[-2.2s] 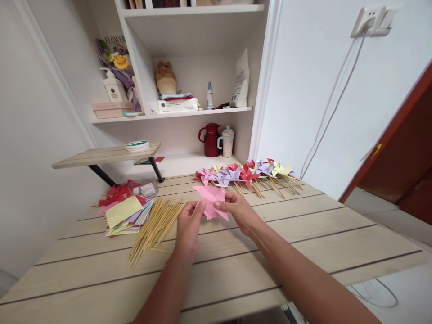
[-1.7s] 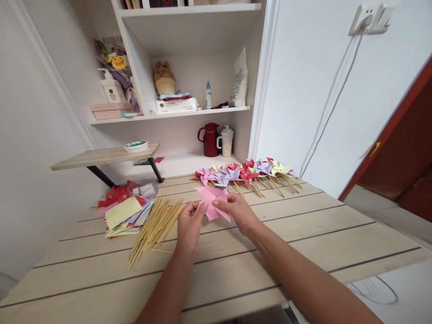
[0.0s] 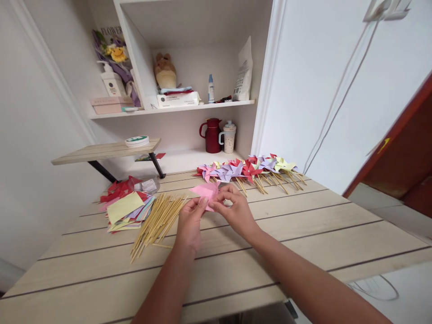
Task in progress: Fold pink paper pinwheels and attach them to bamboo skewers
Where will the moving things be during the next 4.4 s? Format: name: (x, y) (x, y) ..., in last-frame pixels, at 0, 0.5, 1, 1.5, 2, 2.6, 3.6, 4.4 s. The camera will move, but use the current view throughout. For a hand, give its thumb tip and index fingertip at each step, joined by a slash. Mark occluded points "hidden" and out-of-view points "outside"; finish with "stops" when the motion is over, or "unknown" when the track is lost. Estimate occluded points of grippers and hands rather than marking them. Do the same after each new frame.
pink paper pinwheel: (207, 194) (209, 194) (211, 195) (212, 199) (222, 194) (218, 200) (197, 200) (200, 197)
left hand: (210, 198)/(209, 201) (211, 199)/(210, 200) (210, 200)/(211, 202) (214, 202)/(212, 197) (219, 203)/(199, 183) (217, 203)/(215, 200) (196, 196)/(194, 196) (200, 196)/(198, 197)
right hand: (210, 202)/(213, 205) (211, 201)/(217, 204) (212, 201)/(221, 186) (214, 200)/(217, 200) (218, 199)/(215, 196) (213, 204)/(213, 201) (210, 211)/(204, 199) (207, 204)/(209, 209)

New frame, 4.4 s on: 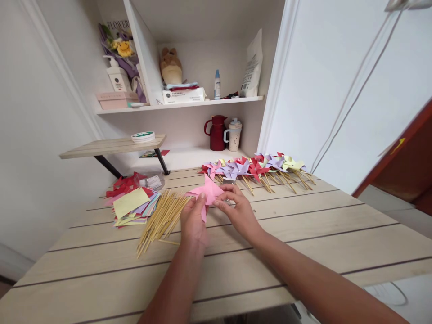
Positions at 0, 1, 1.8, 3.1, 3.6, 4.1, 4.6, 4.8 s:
pink paper pinwheel: (207, 193) (204, 196) (210, 195) (214, 196) (222, 196) (222, 197) (220, 199) (224, 198)
left hand: (208, 192)/(205, 194) (204, 191)/(202, 192) (213, 194)/(212, 193) (213, 196)/(216, 195) (219, 199)/(223, 202) (218, 200)/(224, 201) (218, 202)/(226, 203) (220, 203)/(228, 204)
right hand: (214, 201)/(216, 206) (209, 216)/(209, 196) (218, 197)/(220, 201) (221, 199)/(220, 180) (230, 195)/(225, 185) (228, 198)/(223, 190) (231, 199)/(224, 193) (225, 210)/(224, 186)

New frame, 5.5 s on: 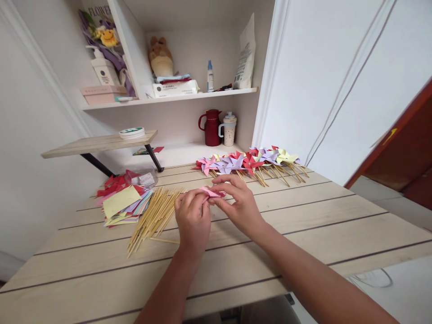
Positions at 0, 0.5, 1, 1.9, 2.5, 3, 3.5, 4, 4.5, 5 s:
pink paper pinwheel: (212, 193) (211, 192) (214, 190) (222, 193) (212, 188) (214, 187) (219, 186) (217, 188) (209, 197) (202, 214)
left hand: (206, 196)/(212, 199) (212, 197)/(215, 200) (223, 198)/(197, 174) (233, 213)/(233, 209) (247, 243)/(242, 233) (237, 228)/(239, 237) (237, 213)/(235, 225) (233, 208)/(231, 210) (246, 232)/(236, 223) (242, 241)/(244, 220)
right hand: (210, 197)/(209, 191) (216, 191)/(217, 197) (218, 190)/(217, 194) (221, 193)/(222, 194) (219, 185)/(221, 191) (220, 185)/(223, 191) (223, 183)/(226, 186) (223, 187)/(226, 187) (218, 193)/(217, 193) (209, 209)/(209, 213)

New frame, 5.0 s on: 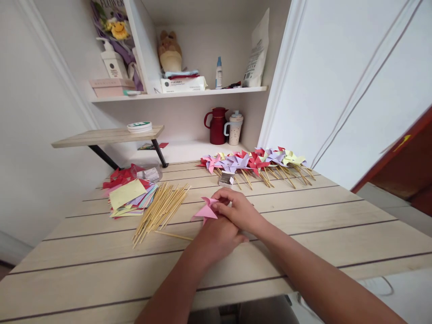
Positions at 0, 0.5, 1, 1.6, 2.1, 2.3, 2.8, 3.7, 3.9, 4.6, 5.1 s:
pink paper pinwheel: (207, 210) (206, 211) (206, 213) (207, 213) (210, 205) (213, 205) (210, 210) (224, 202) (217, 212) (213, 221) (212, 208)
left hand: (246, 239)/(249, 219) (246, 240)/(247, 219) (244, 241)/(246, 223) (245, 241)/(243, 224) (245, 239)/(245, 232) (245, 238)/(245, 233) (244, 238)/(247, 226) (231, 247)/(235, 231) (221, 234)/(219, 221) (227, 246)/(232, 247) (225, 231)/(232, 239)
right hand: (214, 206)/(214, 209) (213, 207)/(213, 211) (213, 209)/(213, 214) (213, 209)/(215, 216) (217, 202)/(222, 204) (219, 204)/(223, 207) (217, 211)/(221, 214) (228, 193)/(233, 200) (222, 200)/(226, 208) (213, 214)/(218, 218) (214, 201)/(218, 203)

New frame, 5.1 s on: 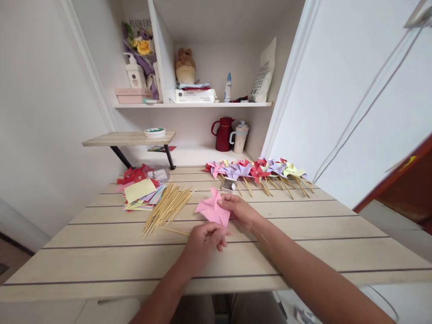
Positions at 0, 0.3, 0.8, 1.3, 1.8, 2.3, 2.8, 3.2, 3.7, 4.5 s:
pink paper pinwheel: (214, 209) (222, 172) (215, 191) (218, 194) (222, 202) stops
left hand: (224, 229)/(230, 236) (188, 172)/(191, 173) (200, 179)/(205, 181) (200, 180)/(204, 182) (220, 191)/(222, 196) (215, 188)/(211, 192) (214, 185)/(218, 187) (220, 191)/(217, 193) (225, 196)/(222, 194) (221, 189)/(217, 199)
right hand: (217, 202)/(219, 205) (227, 167)/(228, 173) (218, 183)/(221, 189) (222, 185)/(222, 190) (225, 192)/(223, 197) (226, 192)/(227, 200) (228, 191)/(229, 198) (228, 191)/(227, 185) (228, 194)/(226, 192) (226, 198)/(226, 183)

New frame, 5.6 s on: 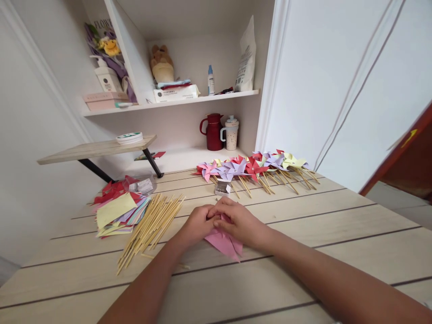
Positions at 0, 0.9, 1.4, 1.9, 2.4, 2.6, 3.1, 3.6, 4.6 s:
pink paper pinwheel: (224, 240) (224, 243) (224, 245) (224, 244) (224, 245) (224, 245) (224, 245) (225, 245) (226, 256)
left hand: (218, 225)/(220, 224) (217, 222)/(219, 224) (218, 225)/(218, 227) (217, 224)/(217, 226) (218, 223)/(217, 226) (217, 223)/(216, 226) (217, 225)/(216, 225) (217, 225)/(218, 226) (221, 228)/(229, 228)
right hand: (218, 223)/(208, 221) (219, 226)/(212, 225) (221, 231)/(212, 227) (222, 233)/(212, 226) (222, 233)/(212, 227) (223, 234)/(211, 226) (221, 233)/(211, 227) (223, 234)/(213, 228) (238, 245)/(226, 243)

